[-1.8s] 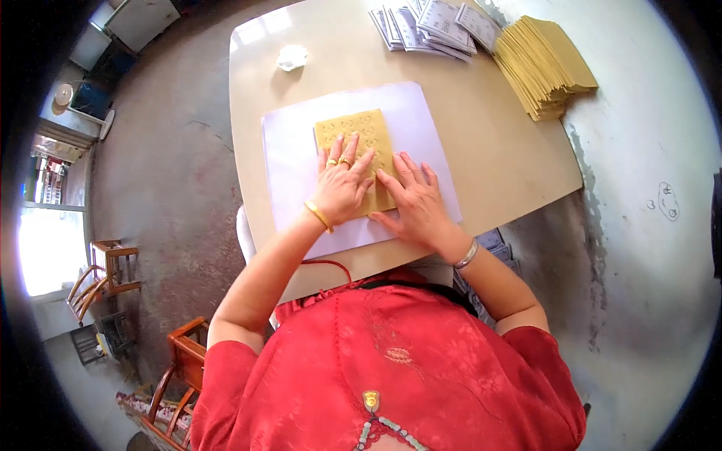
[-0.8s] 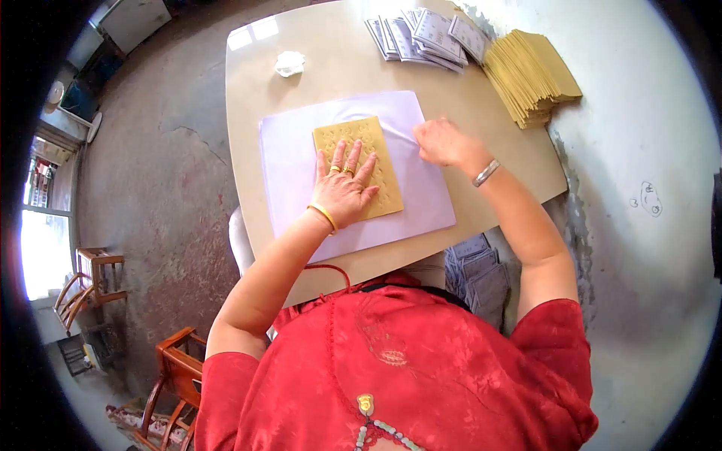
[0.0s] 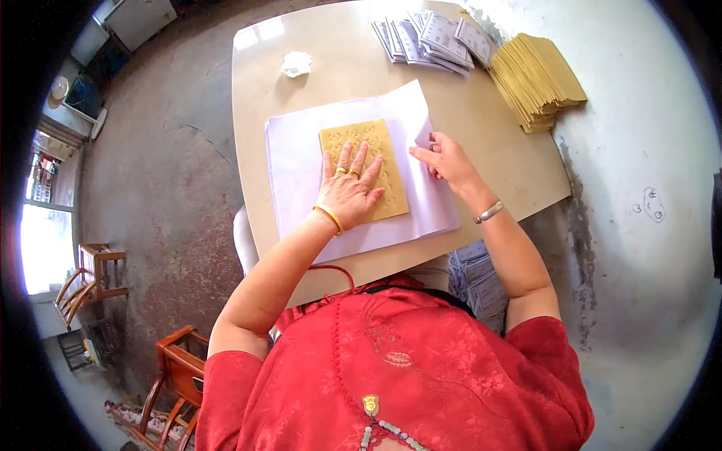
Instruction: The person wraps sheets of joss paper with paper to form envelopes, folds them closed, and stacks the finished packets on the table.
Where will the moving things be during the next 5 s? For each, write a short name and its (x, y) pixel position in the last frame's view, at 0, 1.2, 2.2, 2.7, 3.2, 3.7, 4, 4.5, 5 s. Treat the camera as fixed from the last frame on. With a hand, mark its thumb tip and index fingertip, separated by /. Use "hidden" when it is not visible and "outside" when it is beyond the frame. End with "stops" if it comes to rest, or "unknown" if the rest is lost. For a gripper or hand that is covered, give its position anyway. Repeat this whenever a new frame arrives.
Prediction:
white wrapping paper sheet with red stamp: (363, 171) (356, 173) (351, 178) (348, 177) (339, 168) (356, 173) stops
thin bundle of yellow joss paper: (363, 171) (363, 171) (363, 171) (319, 174) (331, 182) (354, 178) hidden hidden hidden
right hand: (411, 151)/(423, 139) (394, 266)/(387, 223) (392, 241)/(388, 203) (376, 146)/(379, 151) (386, 143)/(390, 152) (377, 144)/(384, 142) (376, 144)/(383, 141) (377, 144)/(386, 147) (366, 150)/(389, 147)

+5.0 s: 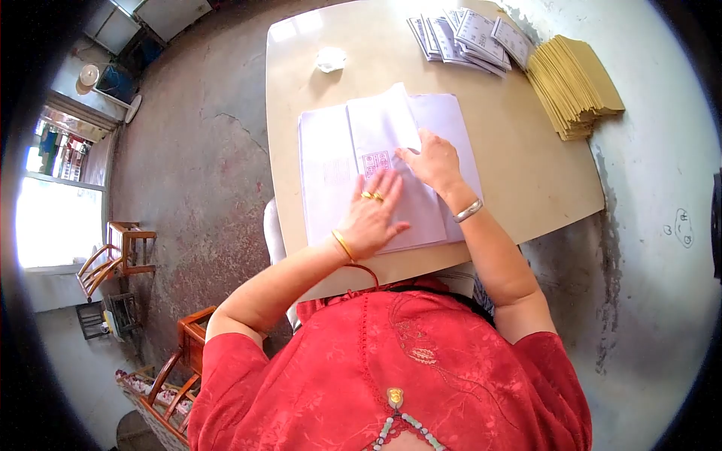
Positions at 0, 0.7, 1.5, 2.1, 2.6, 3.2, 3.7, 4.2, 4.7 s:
white wrapping paper sheet with red stamp: (391, 169) (392, 171) (396, 157) (398, 137) (413, 131) (401, 163) (393, 209) (390, 215) (389, 203)
thin bundle of yellow joss paper: hidden hidden hidden hidden hidden (393, 147) (393, 163) stops
left hand: (401, 218)/(396, 177) (394, 256)/(402, 213) (392, 161)/(395, 154) (397, 170)/(396, 151) (379, 154)/(378, 146) (352, 164)/(356, 152) (359, 186)/(363, 162) (364, 187)/(368, 166) (359, 184)/(361, 164)
right hand: (398, 149)/(421, 147) (398, 151)/(420, 149) (409, 152)/(409, 139) (419, 153)/(421, 134) (497, 141)/(523, 102) (488, 184)/(493, 183) (463, 263)/(455, 250) (459, 250)/(434, 210) (448, 242)/(420, 202)

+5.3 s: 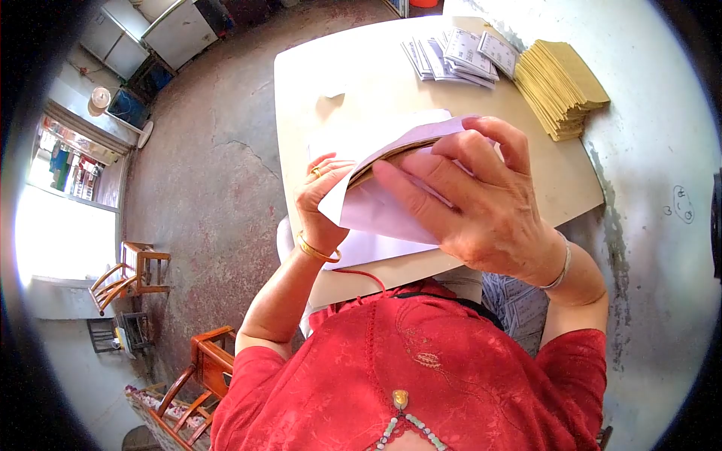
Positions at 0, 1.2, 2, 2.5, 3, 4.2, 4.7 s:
white wrapping paper sheet with red stamp: (386, 189) (389, 180) (406, 192) (402, 183) (407, 199) (401, 185) (389, 175)
left hand: (359, 185)/(360, 172) (359, 183)/(362, 174) (374, 189)/(377, 179) (371, 188)/(373, 181) (376, 194)/(381, 184) (379, 194)/(381, 187) (384, 200)/(383, 195)
right hand: (423, 209)/(394, 171) (415, 207)/(402, 180) (448, 205)/(449, 193) (449, 204)/(428, 192) (449, 197)/(450, 192) (443, 206)/(442, 197) (425, 187)/(420, 171)

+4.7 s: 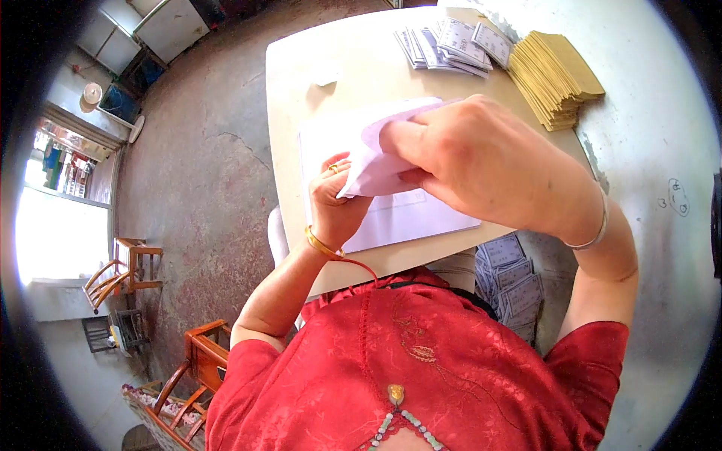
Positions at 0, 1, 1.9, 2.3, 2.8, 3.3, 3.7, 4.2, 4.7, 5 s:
white wrapping paper sheet with red stamp: (381, 158) (383, 149) (392, 145) (391, 138) (389, 145) (395, 160) (398, 175) (403, 189) (399, 201) (400, 205)
left hand: (376, 185)/(375, 180) (376, 171)/(373, 161) (366, 174)/(367, 170) (370, 178)/(373, 174) (369, 175)/(370, 159) (379, 180)/(378, 168) (386, 190)/(388, 178) (390, 204)/(394, 191) (388, 218)/(390, 208) (386, 222)/(391, 209)
right hand: (418, 167)/(413, 150) (416, 172)/(390, 153) (401, 190)/(402, 182) (394, 184)/(385, 170) (401, 187)/(390, 172) (432, 135)/(423, 89) (434, 162)/(410, 148) (445, 179)/(438, 173) (431, 190)/(429, 183) (436, 200)/(419, 191)

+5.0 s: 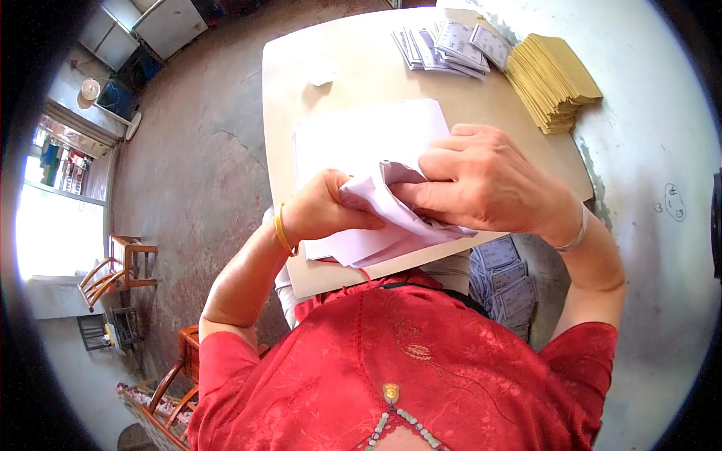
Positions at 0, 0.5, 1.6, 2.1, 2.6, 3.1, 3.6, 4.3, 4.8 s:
white wrapping paper sheet with red stamp: (393, 209) (398, 222) (394, 214) (377, 217) (371, 195) (364, 184) (384, 136) (400, 160) (391, 161)
left hand: (378, 225)/(384, 212) (378, 237)/(388, 223) (378, 221)/(383, 211) (390, 176)/(394, 169) (375, 149)/(380, 147) (374, 134)/(378, 136) (375, 177)/(380, 166) (372, 199)/(376, 191) (374, 201)/(375, 194)
right hand: (428, 205)/(411, 196) (444, 231)/(432, 226) (425, 199)/(422, 198) (402, 199)/(403, 191) (410, 205)/(413, 195) (420, 189)/(413, 173) (440, 138)/(433, 139) (406, 188)/(400, 167) (393, 189)/(390, 175)

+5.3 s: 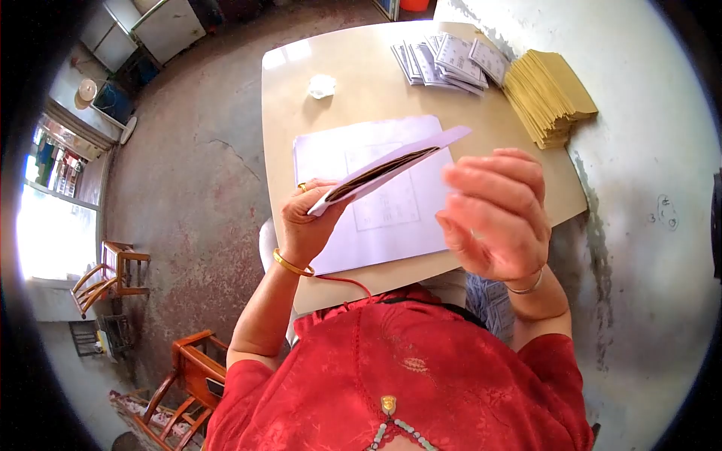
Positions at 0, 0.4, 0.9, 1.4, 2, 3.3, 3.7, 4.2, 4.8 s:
white wrapping paper sheet with red stamp: (384, 175) (381, 201) (367, 222) (361, 220) (361, 201) (351, 170) (364, 164) (373, 178) (378, 189)
thin bundle of yellow joss paper: (381, 173) (378, 177) (372, 183) (366, 190) hidden (373, 157) (371, 158) (375, 168) (380, 179)
left hand: (348, 199)/(348, 186) (343, 204)/(347, 190) (348, 212)/(350, 194) (337, 210)/(343, 193) (332, 203)/(332, 194) (351, 198)/(353, 191) (346, 203)/(348, 201) (351, 206)/(353, 198) (358, 214)/(360, 210)
right hand: (441, 211)/(447, 191) (425, 231)/(408, 211) (407, 250)/(385, 229) (397, 261)/(379, 242) (393, 233)/(388, 222) (371, 212)/(355, 187) (358, 212)/(353, 200) (373, 215)/(368, 206) (412, 166)/(414, 126)

